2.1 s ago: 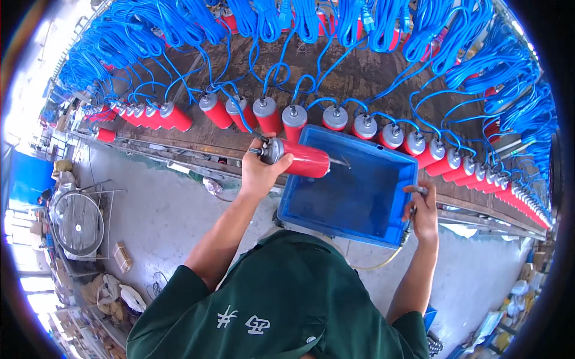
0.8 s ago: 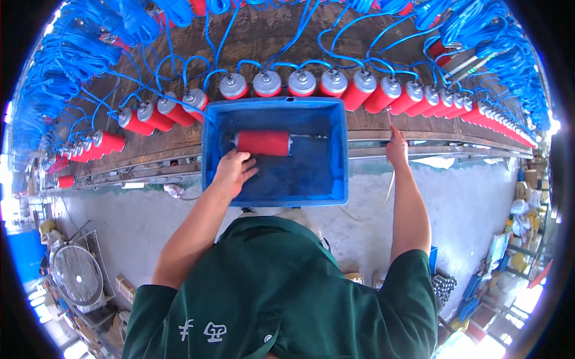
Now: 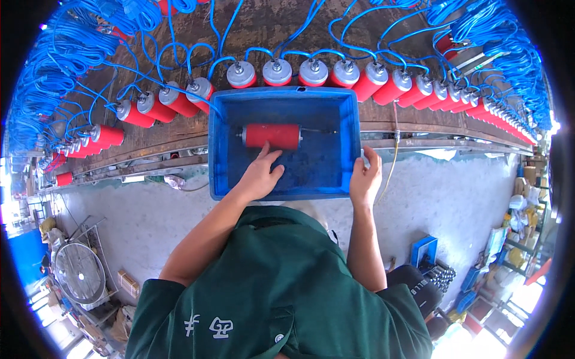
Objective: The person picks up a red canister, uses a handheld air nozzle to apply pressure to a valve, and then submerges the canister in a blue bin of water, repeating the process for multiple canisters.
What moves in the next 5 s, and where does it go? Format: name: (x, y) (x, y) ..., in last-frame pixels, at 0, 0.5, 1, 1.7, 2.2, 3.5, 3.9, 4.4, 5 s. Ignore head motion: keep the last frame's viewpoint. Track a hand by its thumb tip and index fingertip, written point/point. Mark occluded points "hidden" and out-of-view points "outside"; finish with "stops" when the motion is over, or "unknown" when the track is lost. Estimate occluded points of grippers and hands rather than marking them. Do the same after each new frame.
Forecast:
red canister with blue cable: (271, 136) (271, 136) (272, 136) (271, 136) (272, 135) (275, 134) (260, 130) (221, 145) (220, 147)
metal valve tube: (319, 131) (320, 132) (320, 131) (319, 131) (320, 131) (316, 130) (301, 131) (269, 141) (266, 137)
left hand: (282, 167)/(280, 151) (287, 171)/(285, 154) (282, 171)/(280, 155) (283, 171)/(281, 153) (283, 163)/(282, 146) (264, 148)/(283, 118) (240, 146)/(270, 113) (209, 164)/(234, 128) (211, 165)/(227, 129)
right hand: (360, 159)/(365, 147) (359, 160)/(362, 145) (359, 160)/(360, 145) (358, 160)/(359, 146) (359, 160)/(360, 146) (356, 159)/(357, 146) (346, 153)/(348, 141) (278, 150)/(286, 149) (273, 134)/(274, 149)

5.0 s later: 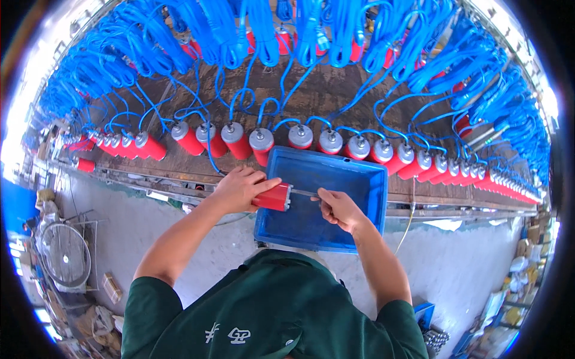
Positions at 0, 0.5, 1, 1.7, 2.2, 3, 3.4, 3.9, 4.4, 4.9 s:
red canister with blue cable: (267, 194) (267, 196) (268, 197) (269, 197) (269, 197) (271, 196) (260, 194) (192, 167) (165, 154) (168, 145)
metal valve tube: (307, 194) (314, 196) (307, 197) (306, 196) (306, 196) (304, 199) (307, 202) (335, 200) (356, 217) (340, 213)
left hand: (254, 208)/(279, 180) (256, 208)/(281, 179) (257, 208)/(283, 182) (258, 208)/(283, 182) (258, 209)/(283, 182) (260, 210)/(282, 180) (248, 186)/(250, 183) (209, 166)/(189, 154) (175, 149)/(158, 143) (179, 140)/(162, 135)
right hand: (317, 193)/(315, 205) (321, 206)/(319, 180) (305, 199)/(311, 201) (300, 195)/(309, 198) (301, 202)/(309, 197) (284, 201)/(293, 198) (284, 211)/(295, 195) (309, 199)/(313, 192) (331, 210)/(333, 207) (310, 206)/(313, 204)

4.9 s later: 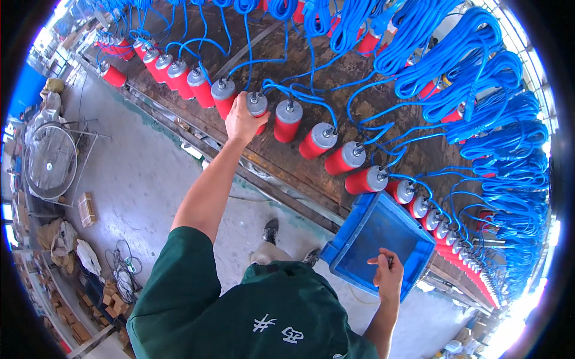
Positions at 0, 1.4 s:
metal valve tube: (390, 263) (374, 277)
red canister with blue cable: (287, 121) (298, 171)
left hand: (268, 112)/(247, 92) (306, 175)/(292, 144)
right hand: (382, 254)/(380, 250) (375, 283)/(377, 268)

